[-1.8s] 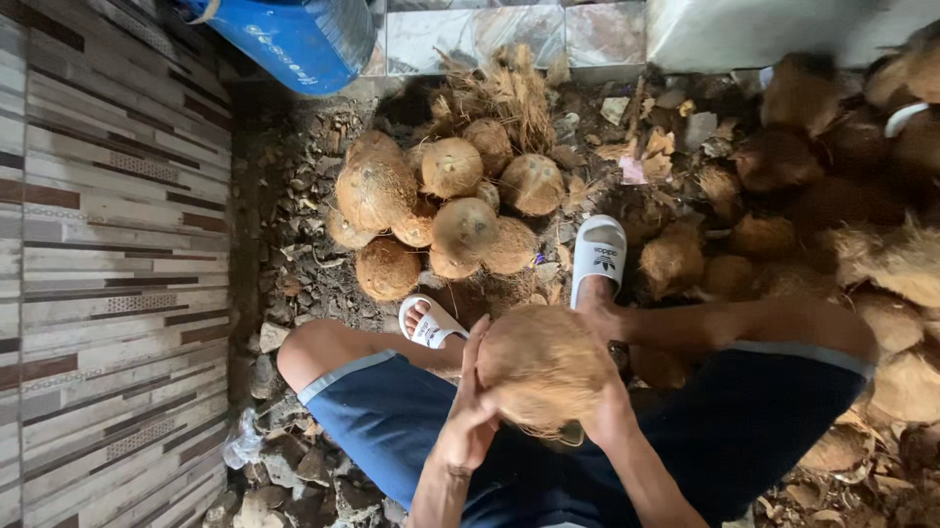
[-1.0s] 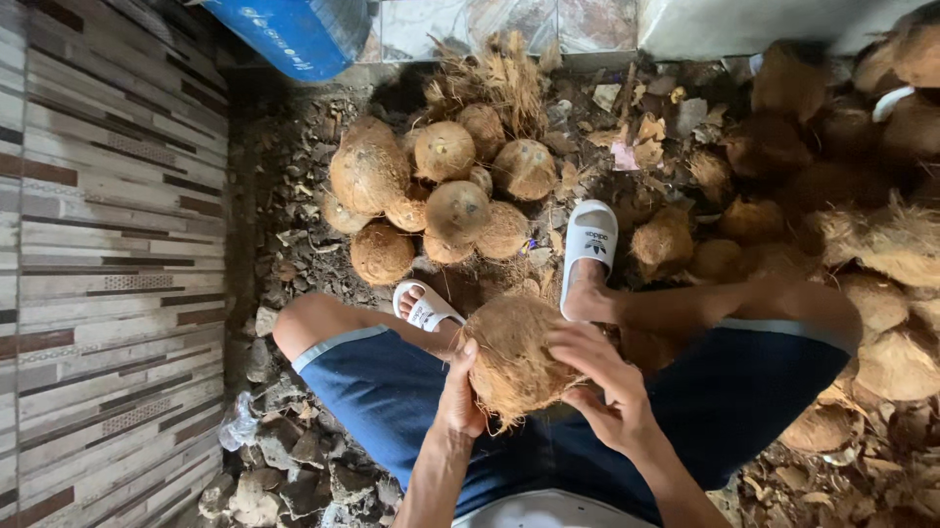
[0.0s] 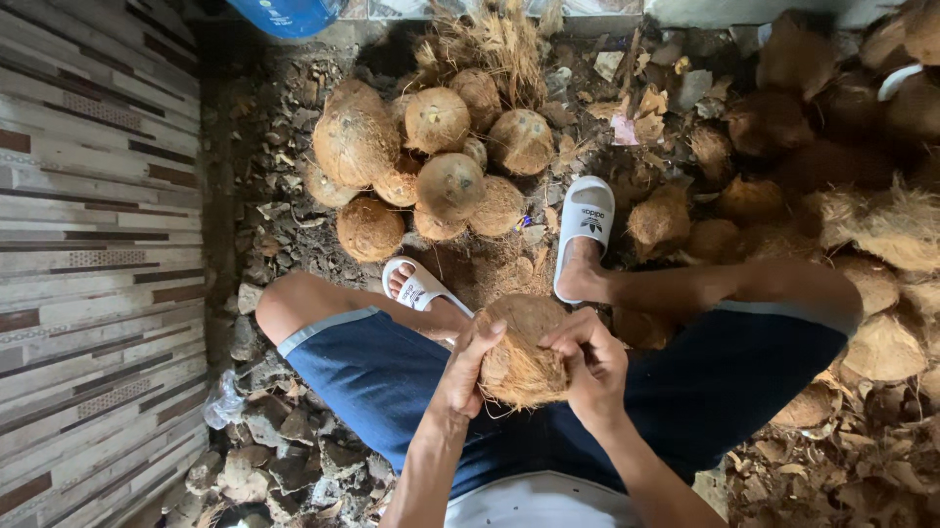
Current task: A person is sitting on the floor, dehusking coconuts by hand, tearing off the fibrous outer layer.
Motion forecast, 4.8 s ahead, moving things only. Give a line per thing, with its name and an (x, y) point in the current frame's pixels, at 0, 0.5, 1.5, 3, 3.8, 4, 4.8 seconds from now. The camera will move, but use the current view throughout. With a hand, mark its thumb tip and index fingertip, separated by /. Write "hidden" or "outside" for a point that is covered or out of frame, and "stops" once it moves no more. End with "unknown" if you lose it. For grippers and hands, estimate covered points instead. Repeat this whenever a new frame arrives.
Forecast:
left hand: (513, 317)/(498, 303) (510, 322)/(498, 306) (500, 309)/(480, 294) (503, 310)/(476, 295) (500, 333)/(487, 289) (503, 328)/(485, 289) (509, 330)/(473, 292)
right hand: (569, 351)/(554, 361) (547, 398)/(528, 383) (539, 378)/(521, 364) (556, 326)/(538, 344) (549, 340)/(527, 337) (540, 351)/(524, 349) (544, 341)/(529, 354)

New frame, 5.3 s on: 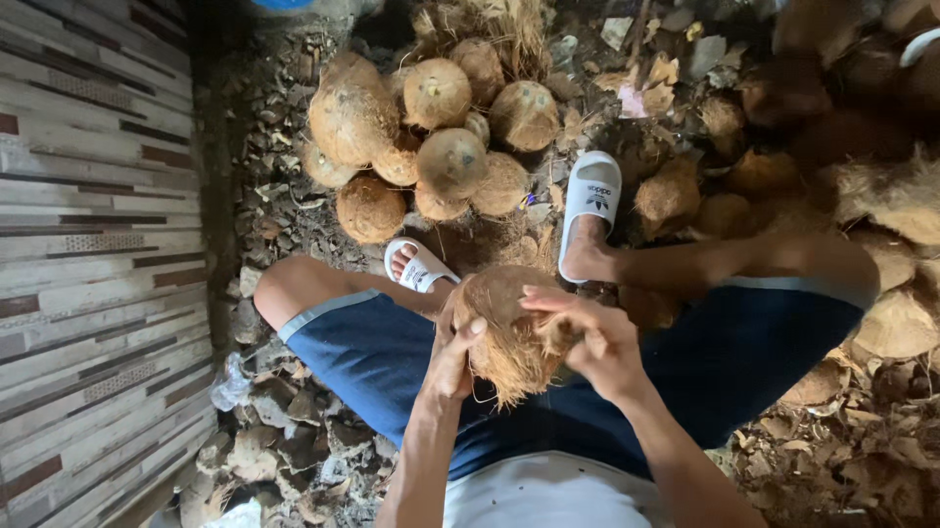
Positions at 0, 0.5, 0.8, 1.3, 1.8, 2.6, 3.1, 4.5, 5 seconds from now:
brown fibrous coconut: (510, 329) (503, 327) (505, 325) (508, 329) (509, 330) (524, 350) (491, 323) hidden hidden
tuft of coconut husk fiber: (554, 331) (540, 339) (541, 316) (534, 320) (521, 311) (532, 238) (572, 205) outside (513, 6)
left hand: (492, 308)/(459, 275) (478, 313)/(454, 284) (482, 307)/(461, 287) (480, 306)/(466, 288) (498, 304)/(481, 286) (517, 336)/(500, 289) (467, 314)/(470, 283) unknown
right hand: (581, 326)/(522, 312) (527, 337)/(520, 339) (534, 315)/(523, 322) (519, 330)/(518, 334) (524, 316)/(524, 335) (539, 242)/(542, 257) (572, 201)/(557, 208) (493, 19)/outside (469, 61)/(518, 23)

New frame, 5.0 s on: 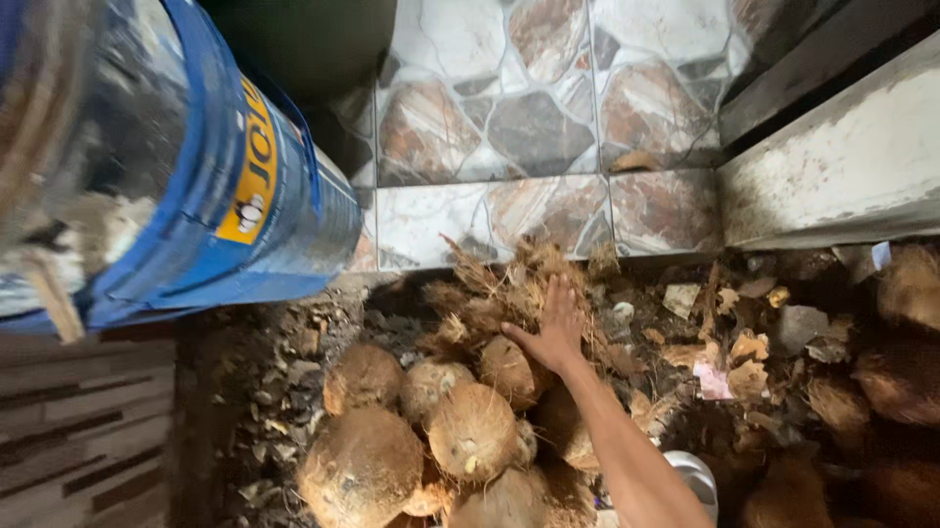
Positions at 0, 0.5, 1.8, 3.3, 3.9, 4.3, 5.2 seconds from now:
right hand: (501, 332)/(555, 281) (587, 440)/(612, 384) outside outside outside outside outside

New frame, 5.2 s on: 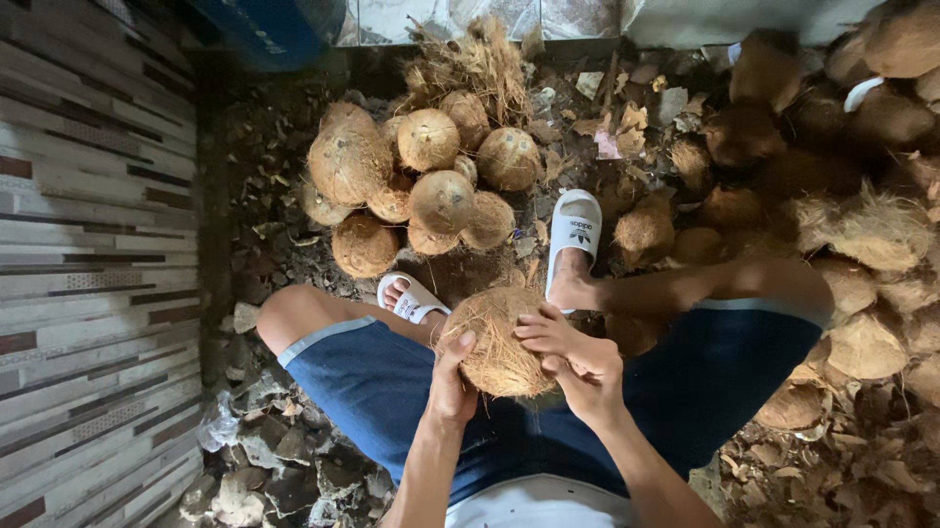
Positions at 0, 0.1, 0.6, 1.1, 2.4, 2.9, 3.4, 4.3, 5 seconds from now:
brown fibrous coconut: (504, 342) (502, 342) (504, 339) (494, 342) (501, 341) (510, 345) (520, 361) (512, 357) (489, 351)
tuft of coconut husk fiber: hidden hidden hidden (553, 362) (558, 350) (609, 321) (613, 289) (607, 237) hidden
left hand: (475, 344)/(483, 310) (475, 344)/(482, 312) (476, 345)/(481, 308) (467, 338)/(455, 295) (457, 333)/(480, 312) (457, 335)/(486, 318) (474, 342)/(499, 322) (455, 338)/(497, 325) (435, 335)/(479, 320)
right hand: (544, 364)/(526, 355) (545, 348)/(531, 355) (559, 338)/(540, 343) (533, 361)/(524, 351) (540, 344)/(534, 354) (590, 314)/(575, 324) (605, 291)/(588, 310) (605, 234)/(582, 250) (536, 319)/(521, 339)

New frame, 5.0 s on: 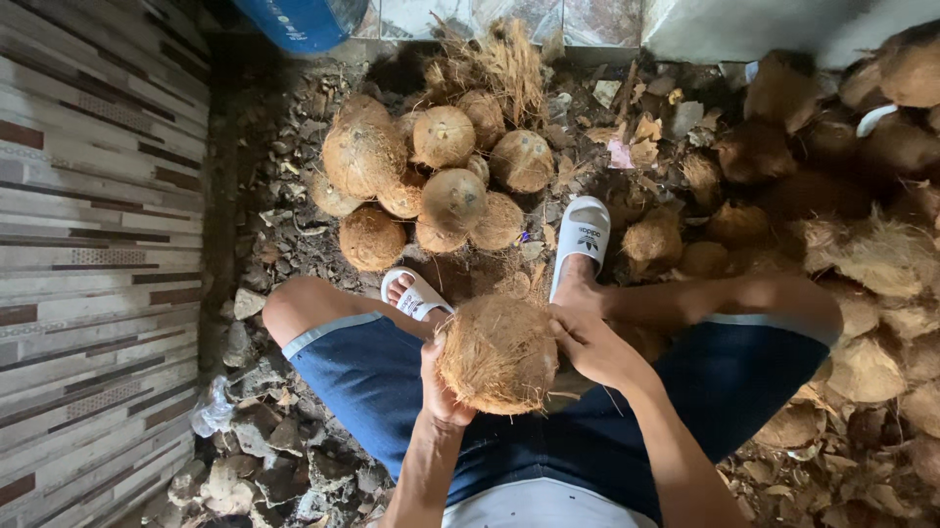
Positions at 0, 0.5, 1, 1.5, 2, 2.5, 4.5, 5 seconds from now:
brown fibrous coconut: (498, 353) (497, 367) (495, 357) (476, 350) (488, 347) (477, 325) hidden hidden
tuft of coconut husk fiber: hidden hidden hidden hidden (572, 340) (604, 311) (509, 57) hidden
left hand: (444, 333)/(487, 322) (443, 329)/(485, 317) (437, 327)/(479, 314) (443, 334)/(484, 318) (437, 332)/(478, 315) (410, 313)/(453, 295) unknown
right hand: (548, 324)/(531, 343) (546, 337)/(553, 357) (543, 344)/(556, 360) (524, 323)/(533, 350) (546, 355)/(554, 362) (572, 316)/(574, 321) (458, 103)/(514, 75) (469, 110)/(515, 74)

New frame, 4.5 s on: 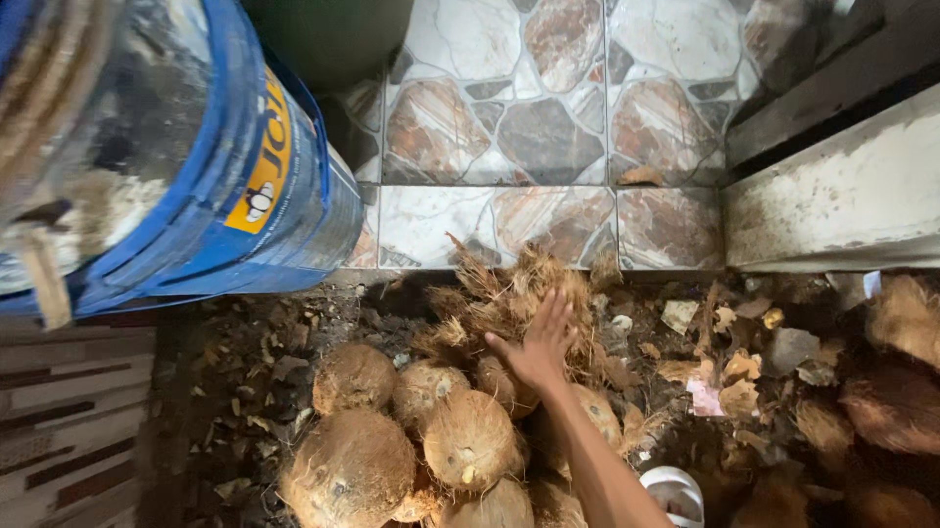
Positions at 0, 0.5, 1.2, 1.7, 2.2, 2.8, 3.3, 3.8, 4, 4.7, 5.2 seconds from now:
right hand: (482, 342)/(553, 296) (497, 355)/(555, 291) outside outside outside outside outside outside outside outside outside

